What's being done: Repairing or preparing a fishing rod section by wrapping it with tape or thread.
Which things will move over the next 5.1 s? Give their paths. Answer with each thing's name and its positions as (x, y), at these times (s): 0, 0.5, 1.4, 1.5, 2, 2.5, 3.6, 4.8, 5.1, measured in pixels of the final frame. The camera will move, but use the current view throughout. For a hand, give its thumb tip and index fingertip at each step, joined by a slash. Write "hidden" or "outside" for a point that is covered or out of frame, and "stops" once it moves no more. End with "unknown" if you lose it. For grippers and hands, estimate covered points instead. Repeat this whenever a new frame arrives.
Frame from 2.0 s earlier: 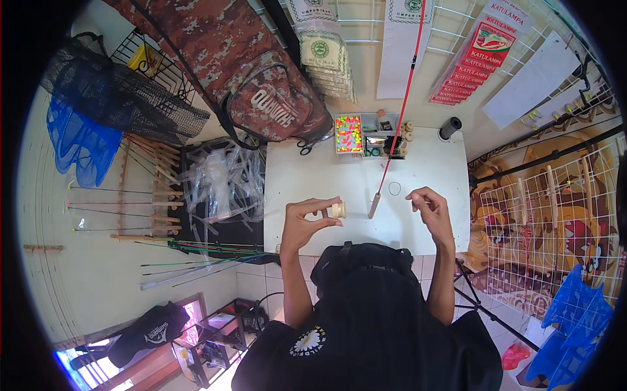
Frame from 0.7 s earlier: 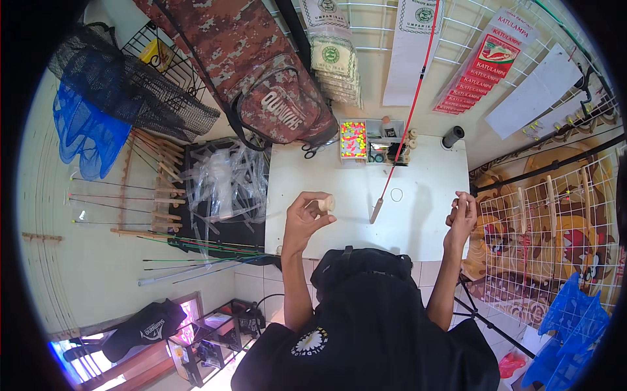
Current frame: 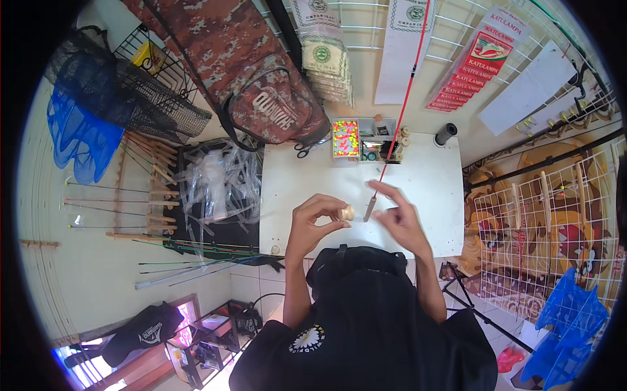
small wooden spool of line: (347, 213) (324, 207) (329, 214) (338, 214) (276, 209) (268, 217) (307, 222) stops
left hand: (345, 224)/(343, 206) (331, 221)/(325, 201) (331, 226)/(328, 204) (336, 227)/(334, 205) (281, 220)/(270, 202) (275, 217)/(265, 211) (385, 219)/(385, 207) (378, 225)/(378, 216) (374, 219)/(372, 215)
right hand: (380, 211)/(377, 188) (400, 205)/(396, 207) (390, 211)/(385, 183) (356, 225)/(350, 205) (432, 201)/(427, 204) (442, 198)/(445, 185) (396, 208)/(409, 185) (384, 218)/(384, 206) (384, 218)/(383, 207)

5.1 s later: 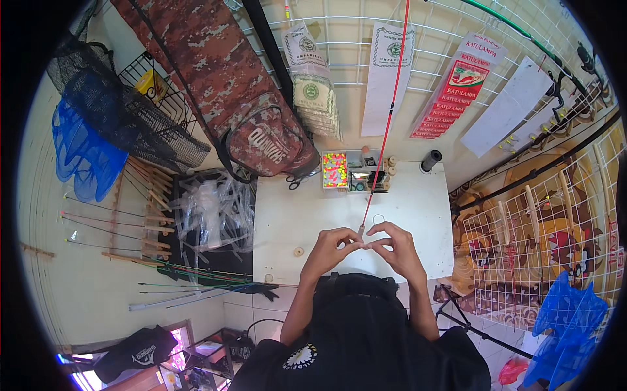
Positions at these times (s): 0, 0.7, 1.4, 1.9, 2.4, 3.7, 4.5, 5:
left hand: (362, 246)/(360, 242) (361, 228)/(360, 220) (367, 204)/(369, 196) (368, 206)/(368, 201) stops
right hand: (372, 245)/(370, 234) (367, 230)/(368, 227) (378, 209)/(373, 209) (377, 209)/(373, 209) (377, 208)/(373, 210) (378, 205)/(377, 214) (377, 206)/(373, 204) (373, 207)/(373, 201)

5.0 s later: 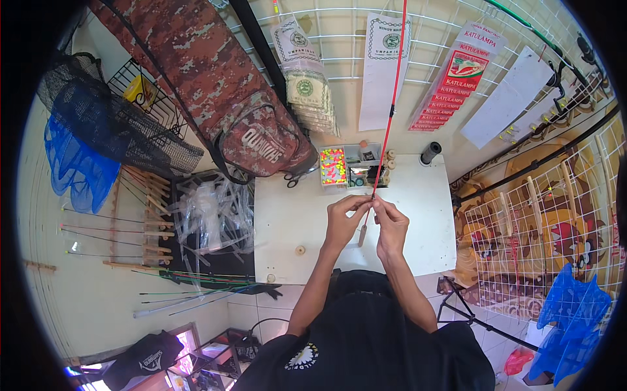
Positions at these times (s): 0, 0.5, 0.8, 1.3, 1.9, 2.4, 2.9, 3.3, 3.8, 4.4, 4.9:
red fishing rod with wooden handle: (392, 110) (398, 114) (391, 115) (383, 110) (380, 106) (378, 109) (384, 124) (394, 139) (397, 142) (395, 145) (396, 148)
left hand: (368, 205)/(370, 197) (366, 202)/(367, 195) (371, 204)/(367, 192) (370, 189)/(368, 174) (371, 179)/(371, 163) (371, 179)/(370, 166) (374, 182)/(375, 176) (379, 193)/(381, 184) (381, 196)/(382, 187) (384, 197)/(384, 190) (385, 198)/(384, 193)
right hand: (374, 204)/(373, 197) (373, 204)/(377, 195) (371, 205)/(376, 194) (368, 202)/(373, 193) (380, 188)/(384, 179) (378, 183)/(380, 178) (387, 170)/(390, 158) (399, 159)/(400, 150) (402, 161)/(403, 150) stops

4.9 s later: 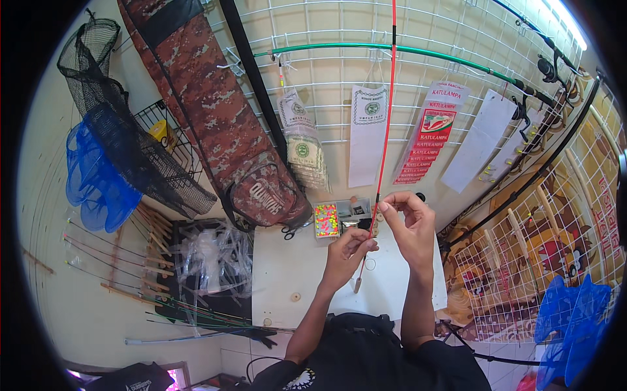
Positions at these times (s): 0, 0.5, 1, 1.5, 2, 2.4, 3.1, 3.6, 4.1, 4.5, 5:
red fishing rod with wooden handle: (377, 198) (380, 198) (381, 199) (382, 199) (382, 198) (384, 197) (387, 199) (409, 186) (435, 179) (427, 204) (442, 217)
left hand: (371, 242)/(370, 238) (368, 242)/(371, 236) (370, 242)/(372, 236) (370, 243)/(373, 237) (371, 242)/(373, 237) (371, 243)/(374, 238) (373, 242)/(375, 235) (345, 238)/(347, 231) (307, 246)/(310, 240) (306, 251)/(313, 238) (415, 231)/(417, 223)
right hand: (383, 205)/(384, 202) (387, 210)/(389, 202) (393, 211)/(395, 203) (393, 209)/(396, 202) (388, 205)/(391, 198) (387, 201)/(389, 192) (394, 191)/(393, 191) (422, 183)/(418, 182) (434, 188)/(433, 184) (435, 205)/(434, 203) (442, 222)/(441, 220)

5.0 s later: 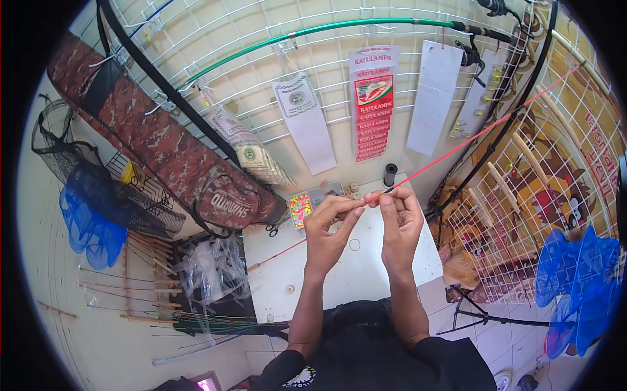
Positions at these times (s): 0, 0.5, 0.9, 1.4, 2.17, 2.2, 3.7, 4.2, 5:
red fishing rod with wooden handle: (386, 192) (393, 196) (392, 193) (388, 195) (381, 194) (381, 194) (389, 187) (401, 198) (354, 246)
left hand: (360, 211)/(362, 202) (367, 214)/(369, 206) (366, 213)/(368, 205) (362, 213)/(364, 205) (360, 212)/(362, 203) (360, 212)/(361, 203) (364, 207)/(365, 199) (374, 217)/(375, 207) (333, 259)/(335, 249)
right hand: (383, 198)/(383, 196) (392, 203)/(393, 203) (394, 201)/(397, 201) (396, 200)/(396, 199) (386, 198)/(387, 187) (386, 198)/(387, 187) (415, 179)/(410, 175) (464, 166)/(459, 162) (489, 181)/(482, 178)

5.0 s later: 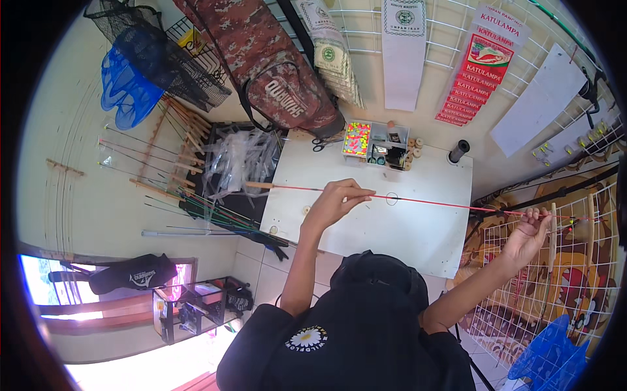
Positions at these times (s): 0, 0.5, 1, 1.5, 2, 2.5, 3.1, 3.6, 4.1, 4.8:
red fishing rod with wooden handle: (394, 198) (389, 184) (417, 176) (421, 183) (438, 181) (439, 180) (438, 183) stops
left hand: (366, 201)/(373, 192) (360, 185)/(368, 176) (315, 177)/(318, 169) (409, 179)/(417, 163) (436, 185)/(442, 181) (434, 183)/(440, 179) stops
right hand: (550, 219)/(545, 212) (544, 218)/(539, 211) (482, 188)/(479, 185) (460, 188)/(457, 186) (474, 192)/(473, 188) (482, 194)/(485, 188) (488, 196)/(486, 195) (488, 197)/(484, 201) (488, 197)/(486, 197) (487, 197)/(501, 194)

